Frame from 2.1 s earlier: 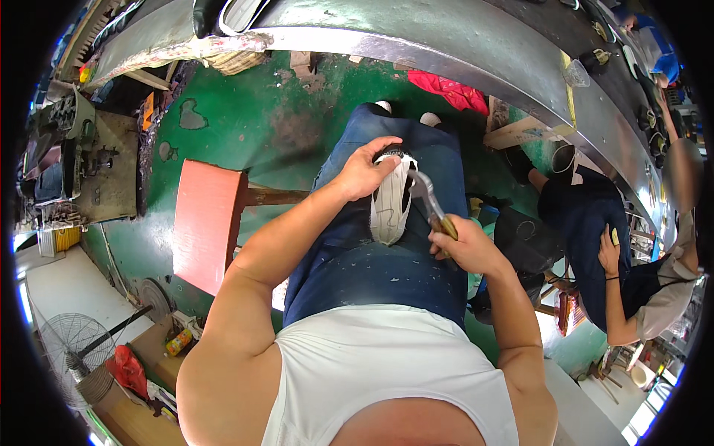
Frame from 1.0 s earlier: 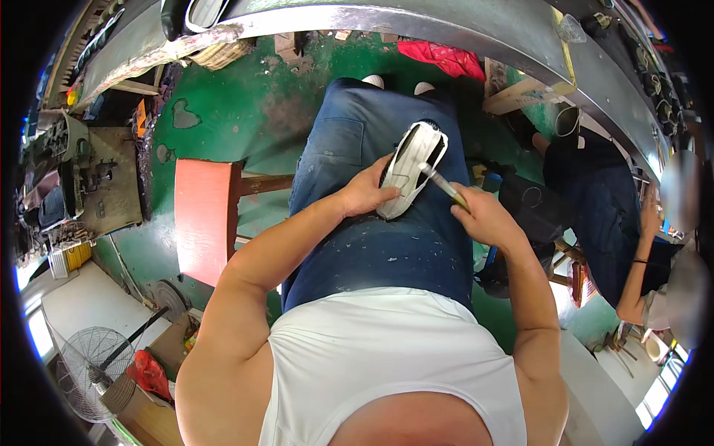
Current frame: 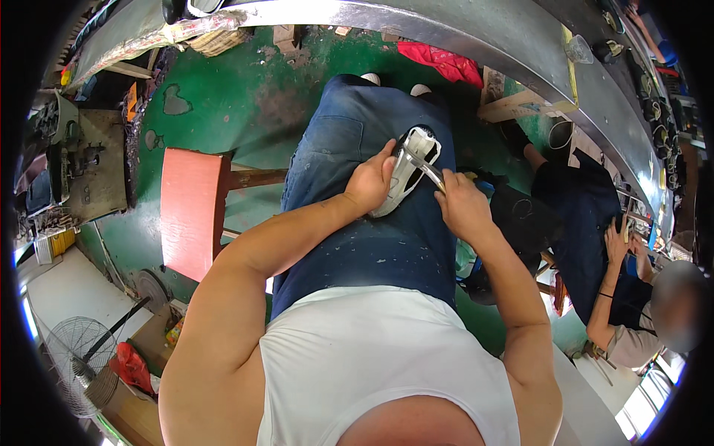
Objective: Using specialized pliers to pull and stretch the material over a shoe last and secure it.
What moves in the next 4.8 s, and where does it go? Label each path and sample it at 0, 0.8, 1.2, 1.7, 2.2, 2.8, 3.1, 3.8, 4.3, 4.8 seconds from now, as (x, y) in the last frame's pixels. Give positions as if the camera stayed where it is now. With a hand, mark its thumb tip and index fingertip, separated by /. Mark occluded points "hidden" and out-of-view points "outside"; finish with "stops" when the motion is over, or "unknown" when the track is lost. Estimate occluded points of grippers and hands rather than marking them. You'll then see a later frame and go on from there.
metal lasting pliers with yellowish handles: (431, 173) (444, 162) (465, 181) (439, 193) (422, 179) (434, 189) (432, 175) (425, 182) (438, 185) (448, 176)
black shoe on a last with white insole: (406, 169) (407, 173) (408, 147) (406, 176) (401, 182) (408, 176) (410, 177) (406, 176) (413, 171) (407, 168)
left hand: (390, 159)/(392, 143) (397, 185)/(385, 163) (390, 165)/(389, 126) (396, 141)/(411, 154) (388, 160)/(395, 154) (408, 155)/(404, 148) (396, 150)/(412, 151) (394, 158)/(401, 149) (411, 174)/(397, 134) (401, 172)/(406, 143)
right hand: (440, 198)/(446, 178) (440, 186)/(444, 191) (458, 197)/(452, 204) (448, 220)/(449, 205) (440, 205)/(451, 202) (431, 207)/(427, 210) (441, 206)/(445, 208) (426, 203)/(434, 202) (436, 209)/(435, 216) (453, 179)/(442, 199)

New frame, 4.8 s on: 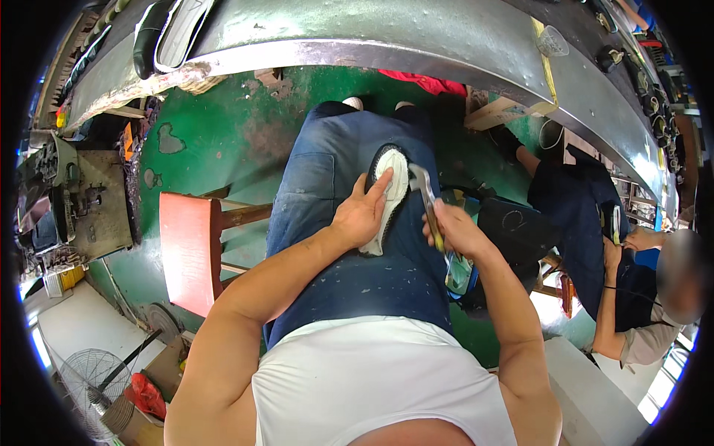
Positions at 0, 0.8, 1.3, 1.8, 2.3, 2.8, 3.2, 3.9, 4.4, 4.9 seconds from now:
metal lasting pliers with yellowish handles: (428, 201) (397, 219) (427, 218) (429, 212) (428, 211) (423, 209) (427, 211) (438, 208) (408, 201) (409, 190)
black shoe on a last with white insole: (385, 197) (388, 202) (363, 174) outside outside outside outside outside hidden hidden
black shoe on a last with white insole: (183, 33) (183, 33) (183, 33) (183, 33) (191, 11) (237, 0) (340, 222) (362, 200) (368, 196) (380, 198)
left hand: (382, 201)/(384, 170) (381, 236)/(364, 185) (367, 140)/(377, 144) outside outside (208, 26)/(208, 7) (297, 245)/(294, 216) (397, 160)/(395, 138) (368, 179)/(374, 129) (377, 159)/(383, 129)
right hand: (432, 203)/(425, 223) (408, 232)/(420, 237) (437, 223)/(419, 236) (440, 215)/(419, 236) (441, 215)/(419, 236) (437, 209)/(414, 228) (439, 213)/(416, 229) (441, 218)/(426, 227) (405, 240)/(400, 227) (411, 224)/(402, 216)

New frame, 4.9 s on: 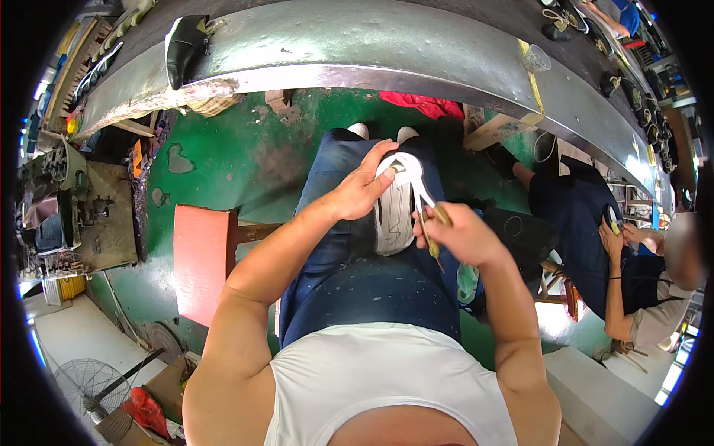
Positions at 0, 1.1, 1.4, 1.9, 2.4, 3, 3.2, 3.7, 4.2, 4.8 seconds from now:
metal lasting pliers with yellowish handles: (421, 196) (439, 186) (435, 177) (435, 209) (414, 230) (428, 217) (433, 218) (429, 206) (450, 225) (432, 230)
black shoe on a last with white insole: (395, 205) (396, 201) (396, 201) (399, 211) (404, 212) (408, 207) (409, 208) (407, 207) (405, 197) (401, 210)
left hand: (392, 171)/(396, 145) (396, 163)/(399, 144) (401, 172)/(399, 133) (380, 220)/(388, 200) (383, 219)/(383, 196) (393, 217)/(397, 191) (396, 220)/(409, 196) (394, 231)/(396, 200) (372, 227)/(380, 179) (385, 217)/(386, 206)
right hand: (425, 226)/(415, 221) (437, 224)/(439, 225) (426, 203)/(435, 203) (423, 228)/(428, 225) (436, 247)/(432, 230) (441, 239)/(444, 224) (446, 240)/(449, 232) (434, 221)/(442, 220) (439, 251)/(440, 244) (441, 255)/(440, 242)

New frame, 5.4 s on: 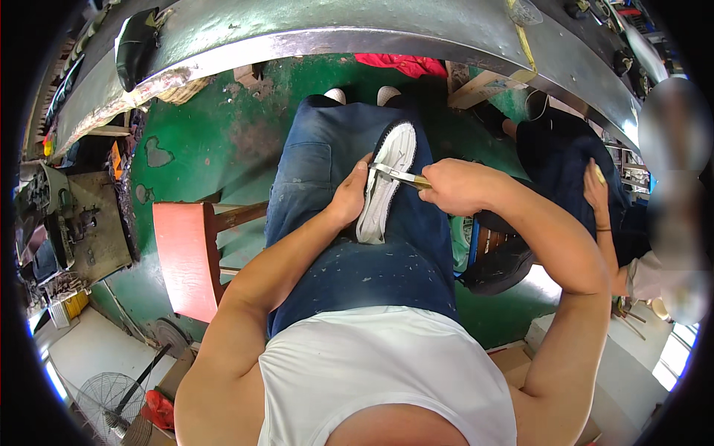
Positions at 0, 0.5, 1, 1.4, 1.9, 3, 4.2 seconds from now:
metal lasting pliers with yellowish handles: (402, 176) (403, 188) (398, 174) (405, 171) (408, 181) (401, 213) (417, 197)
black shoe on a last with white insole: (386, 182) (384, 170) (377, 167) (379, 168) (384, 164) (378, 179) (334, 91)
left hand: (366, 162)/(374, 154) (379, 167)/(372, 144) (375, 170)/(361, 140) (376, 174)/(366, 141) (378, 172)/(386, 142) (386, 170)/(382, 155) (303, 149)/(313, 117)
right hand: (427, 198)/(440, 195) (408, 214)/(417, 214) (391, 193)/(394, 202) (413, 191)/(405, 194) (410, 193)/(401, 203) (419, 235)/(427, 224) (425, 210)/(417, 221)

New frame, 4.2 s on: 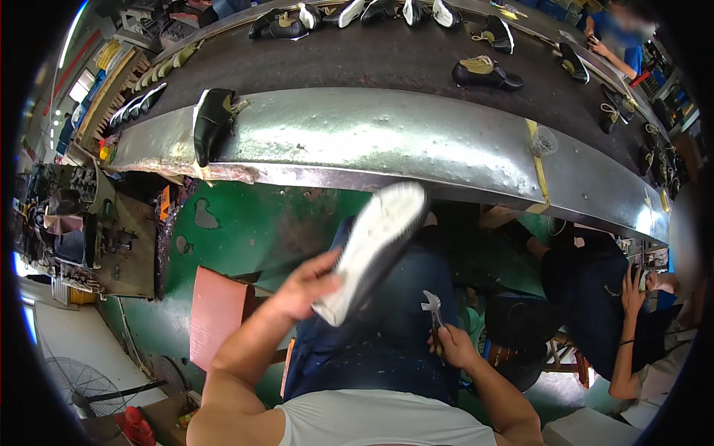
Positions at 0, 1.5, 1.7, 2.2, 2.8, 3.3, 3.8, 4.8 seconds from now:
metal lasting pliers with yellowish handles: (435, 316) (440, 304) (438, 309) (449, 308) (404, 309) (385, 306) (430, 282) (386, 283)
black shoe on a last with white insole: (373, 252) (381, 71) stops
black shoe on a last with white insole: (213, 123) (206, 176) (283, 213) (388, 302) (364, 299) (355, 308) (352, 304) (364, 300)
left hand: (345, 275)/(355, 247) (194, 225)/(221, 203) (276, 250)/(283, 239) (407, 296)/(398, 268) (369, 273)/(365, 238) (351, 282)/(353, 254) (344, 279)/(347, 251) (357, 267)/(363, 246)
right hand: (440, 327)/(432, 336) (447, 310)/(434, 323) (448, 311)/(435, 325) (453, 317)/(437, 325) (401, 339)/(396, 325) (391, 335)/(382, 326) (423, 316)/(417, 299) (388, 302)/(391, 289)

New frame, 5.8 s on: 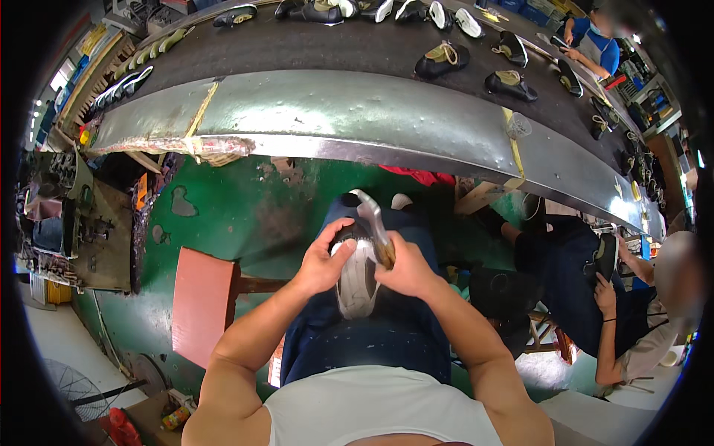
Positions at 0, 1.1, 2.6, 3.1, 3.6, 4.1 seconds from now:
metal lasting pliers with yellowish handles: (377, 230) (401, 222) (415, 288) (398, 285) (422, 262) (435, 264)
black shoe on a last with white insole: (357, 271) (362, 279) (395, 270) (394, 265) stops
left hand: (353, 242)/(352, 221) (357, 251)/(356, 228) (375, 289)/(386, 258) (371, 250)/(374, 253) (389, 267)/(395, 242) (387, 270)/(375, 249)
right hand: (376, 266)/(380, 236) (389, 261)/(389, 240) (424, 306)/(423, 289) (408, 302)/(415, 294) (428, 284)/(431, 283) (435, 285)/(438, 282)

